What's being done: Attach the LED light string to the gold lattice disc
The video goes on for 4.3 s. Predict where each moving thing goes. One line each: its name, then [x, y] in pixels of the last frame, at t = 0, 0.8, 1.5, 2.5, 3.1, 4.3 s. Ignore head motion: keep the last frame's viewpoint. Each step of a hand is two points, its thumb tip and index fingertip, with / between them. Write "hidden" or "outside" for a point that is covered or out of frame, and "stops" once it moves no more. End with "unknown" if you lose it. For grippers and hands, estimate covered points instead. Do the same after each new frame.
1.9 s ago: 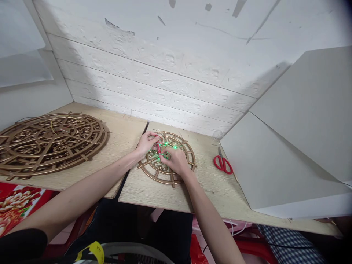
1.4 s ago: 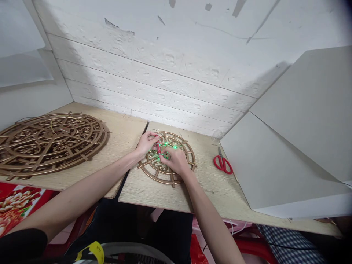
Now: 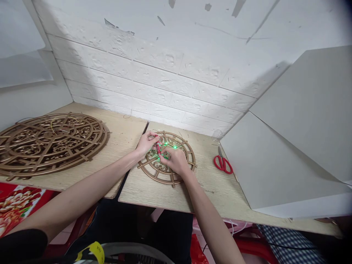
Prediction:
right hand: [161, 155]/[161, 155] [161, 156]/[162, 155] [160, 156]/[162, 156] [160, 155]/[162, 155] [160, 155]/[162, 155] [167, 151]/[167, 154]

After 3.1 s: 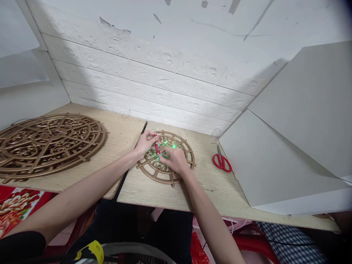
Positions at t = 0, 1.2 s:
right hand: [159, 155]/[160, 154] [166, 150]/[165, 154]

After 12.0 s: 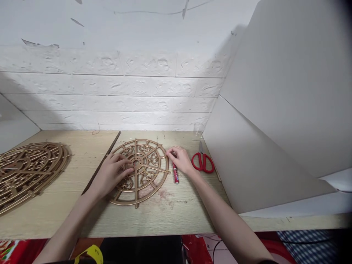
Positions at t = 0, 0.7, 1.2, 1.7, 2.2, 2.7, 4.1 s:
thin wire LED light string: hidden [147, 163] [150, 160] [151, 157] [153, 156] [153, 145] [156, 155]
left hand: [133, 168]/[133, 163] [146, 164]/[147, 166] [147, 161]/[150, 161] [144, 157]/[147, 158] [145, 157]/[152, 156] [146, 154]/[150, 154] [150, 163]/[153, 164]
right hand: [168, 153]/[167, 155] [172, 152]/[171, 149] [153, 166]/[151, 156] [157, 158]/[159, 162] [157, 156]/[160, 159] [179, 140]/[181, 134] [157, 155]/[157, 153]

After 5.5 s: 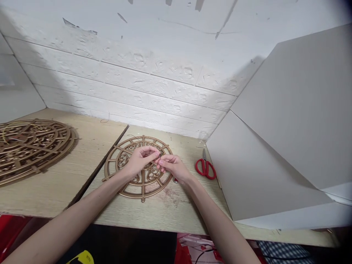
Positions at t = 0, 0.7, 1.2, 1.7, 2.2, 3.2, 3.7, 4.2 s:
left hand: [161, 153]/[160, 155] [157, 148]/[156, 149] [157, 149]/[156, 142] [160, 153]/[159, 152] [160, 153]/[159, 152] [160, 152]/[159, 152] [163, 155]/[161, 157] [160, 152]/[159, 152]

